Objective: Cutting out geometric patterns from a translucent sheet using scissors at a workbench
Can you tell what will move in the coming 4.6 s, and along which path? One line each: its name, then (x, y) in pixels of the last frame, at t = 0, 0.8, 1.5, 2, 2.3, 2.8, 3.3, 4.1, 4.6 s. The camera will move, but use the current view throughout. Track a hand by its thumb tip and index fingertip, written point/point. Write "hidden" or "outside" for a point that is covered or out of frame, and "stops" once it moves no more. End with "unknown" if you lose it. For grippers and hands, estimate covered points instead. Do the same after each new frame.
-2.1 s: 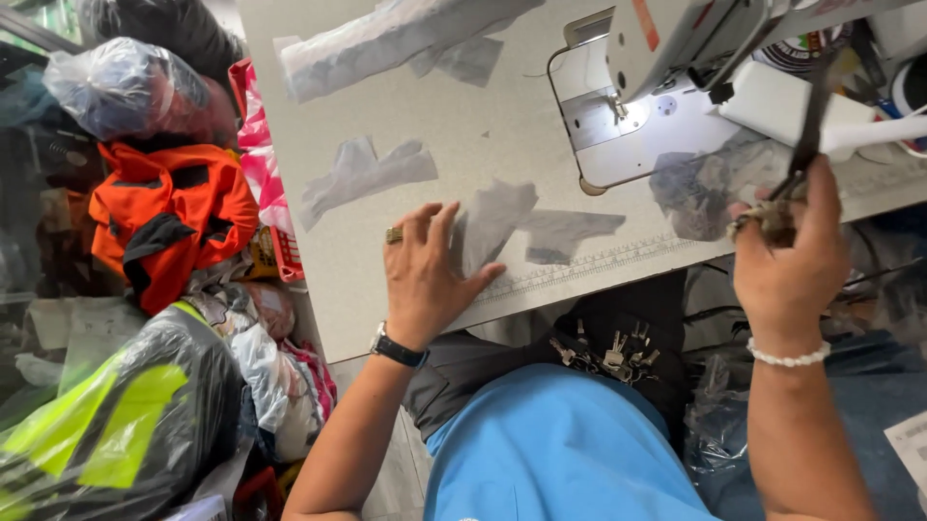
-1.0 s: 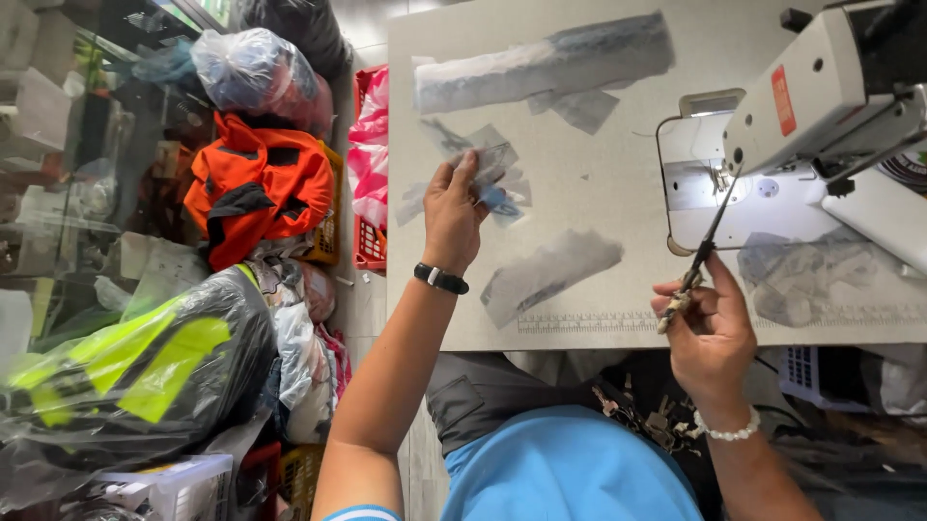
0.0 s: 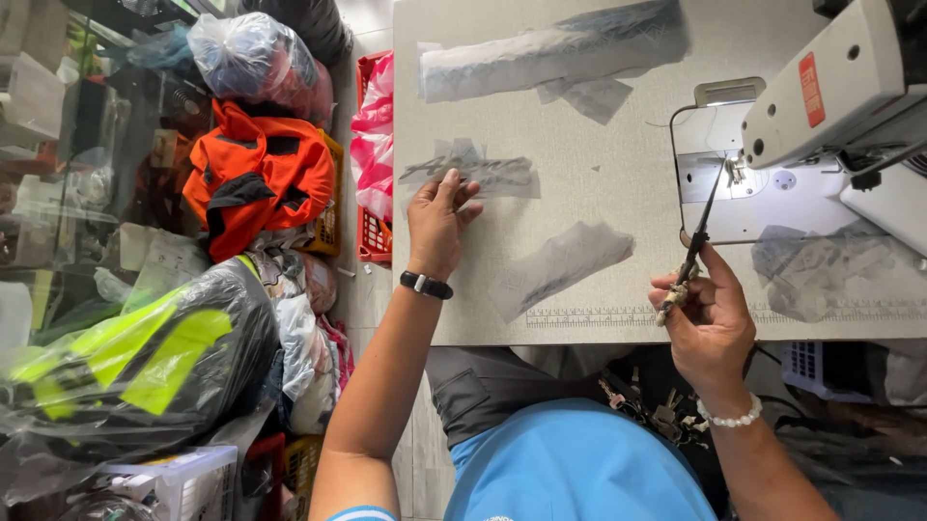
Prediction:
scissors with cloth-wrapped handles: (698, 242) (709, 243) (711, 247) (682, 223) (589, 315) (579, 287) (589, 283) (602, 309) (612, 329)
larger translucent sheet piece with geometric patterns: (562, 266) (594, 249) (576, 221) (588, 211) (533, 183) (602, 167) (639, 183) (663, 253) (744, 287)
left hand: (452, 172)/(459, 176) (546, 288)/(540, 245) (532, 257)/(532, 204) (526, 226)/(533, 189) (505, 182)/(501, 148) (558, 201)/(543, 147) (575, 227)/(560, 169) (564, 257)/(586, 207) (581, 307)/(622, 260)
right hand: (655, 290)/(705, 240) (663, 294)/(716, 243) (663, 302)/(718, 247) (645, 278)/(671, 219) (584, 374)/(589, 307) (572, 362)/(580, 288) (581, 359)/(590, 285) (614, 387)/(605, 310) (640, 404)/(619, 330)

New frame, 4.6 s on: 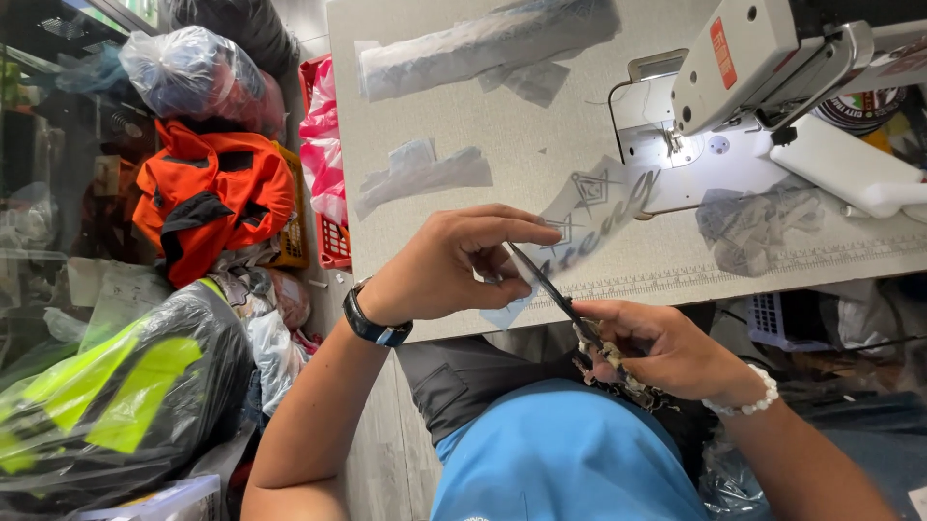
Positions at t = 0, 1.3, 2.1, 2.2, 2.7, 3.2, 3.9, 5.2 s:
scissors with cloth-wrapped handles: (565, 305) (610, 241) (742, 254) (758, 256) (607, 238) (607, 222) (595, 202) (595, 191)
larger translucent sheet piece with geometric patterns: (577, 229) (570, 195) (532, 248) (550, 255) (472, 259) (482, 260) (531, 218) (536, 216)
left hand: (525, 286)/(556, 235) (587, 271)/(561, 218) (524, 263)/(522, 267) (536, 275)/(530, 278) (564, 308)/(549, 297) (567, 313)/(566, 283) (562, 295)/(555, 288) (570, 304)/(553, 303)
right hand: (598, 374)/(572, 305) (582, 298)/(621, 244) unknown

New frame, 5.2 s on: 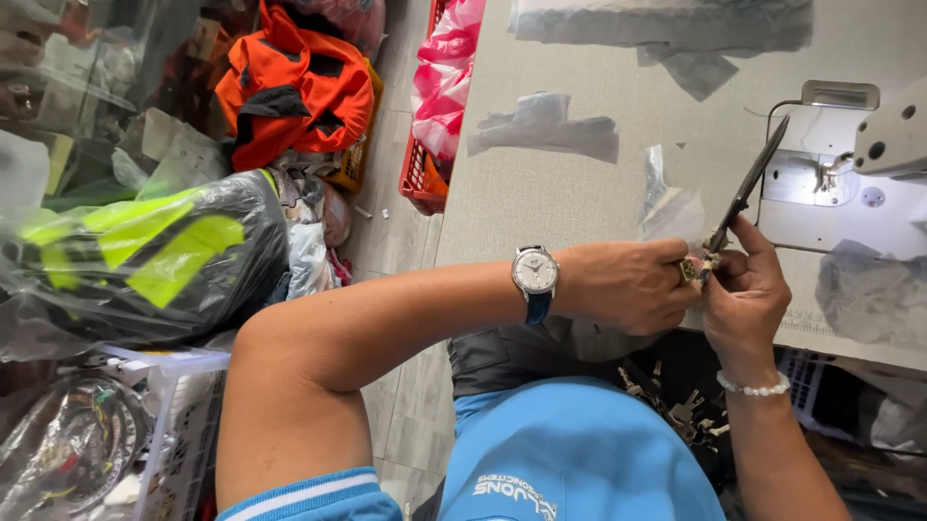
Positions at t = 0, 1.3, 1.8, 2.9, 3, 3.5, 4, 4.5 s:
scissors with cloth-wrapped handles: (739, 204) (735, 217) (735, 217) (760, 218) (769, 229) (719, 254) (662, 297) (668, 285)
larger translucent sheet piece with geometric patterns: (669, 210) (677, 211) (675, 212) (691, 223) (691, 244) (656, 153) (683, 139) (689, 138)
left hand: (683, 307)/(661, 301) (702, 301)/(677, 296) (695, 303)/(676, 298) (687, 270)/(703, 247) (679, 268)/(676, 196) (653, 192)/(664, 152) (666, 188)/(689, 120) (671, 194)/(695, 127)
right hand: (691, 259)/(736, 217) (690, 274)/(735, 226) (690, 274)/(736, 226) (706, 272)/(753, 232) (707, 280)/(763, 238) (681, 306)/(720, 249) (649, 369)/(664, 295) (651, 359)/(669, 288)

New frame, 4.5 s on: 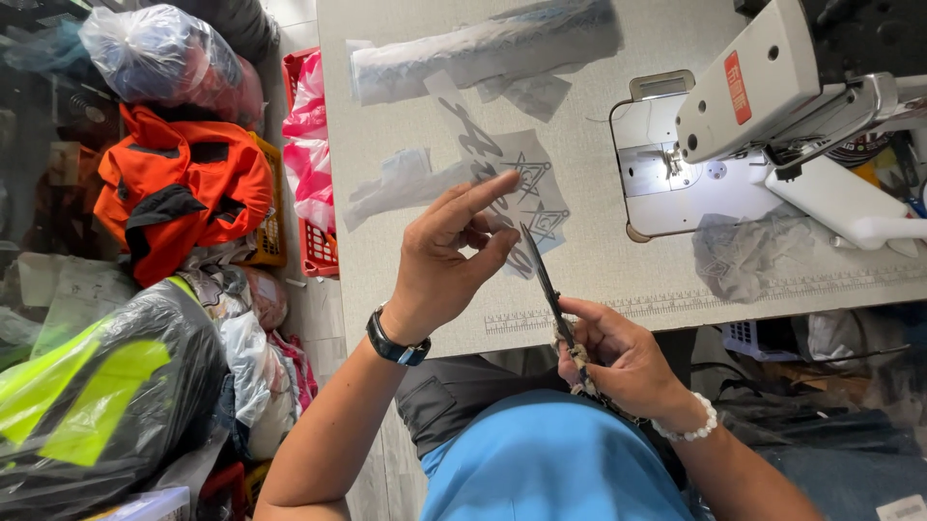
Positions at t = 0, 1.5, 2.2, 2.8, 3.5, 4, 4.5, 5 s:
scissors with cloth-wrapped handles: (555, 301) (609, 326) (598, 332) (593, 335) (643, 327) (703, 283) (706, 293) (750, 276)
larger translucent sheet piece with geometric patterns: (507, 181) (520, 220) (549, 243) (559, 255) (628, 225) (691, 309) (691, 309) (673, 249)
left hand: (513, 232)/(506, 172) (512, 270)/(524, 236) (519, 294)/(558, 261) (522, 299)/(568, 271) (562, 271)/(593, 251) (622, 340)/(628, 313) (621, 341)/(654, 330) (619, 308)/(647, 301)
right hand: (559, 377)/(557, 303) (641, 393)/(609, 320) (630, 381)/(590, 317) (630, 388)/(590, 323) (655, 411)/(634, 327) (618, 326)/(654, 285) (630, 324)/(666, 293) (698, 285)/(752, 260)

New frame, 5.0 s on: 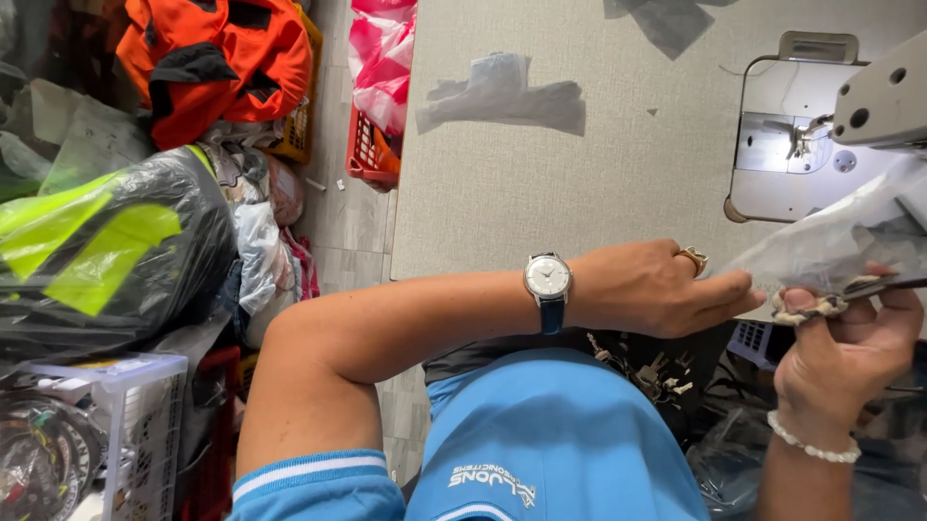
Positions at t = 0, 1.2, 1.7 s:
scissors with cloth-wrapped handles: (862, 288) (820, 290) (803, 298)
larger translucent sheet piece with geometric patterns: (833, 239) (679, 165) (679, 165)
left hand: (718, 289)/(759, 289) (730, 359)/(727, 330) (758, 351)/(743, 328)
right hand: (793, 285)/(871, 272) (729, 323)/(777, 280) (719, 312)/(776, 284)

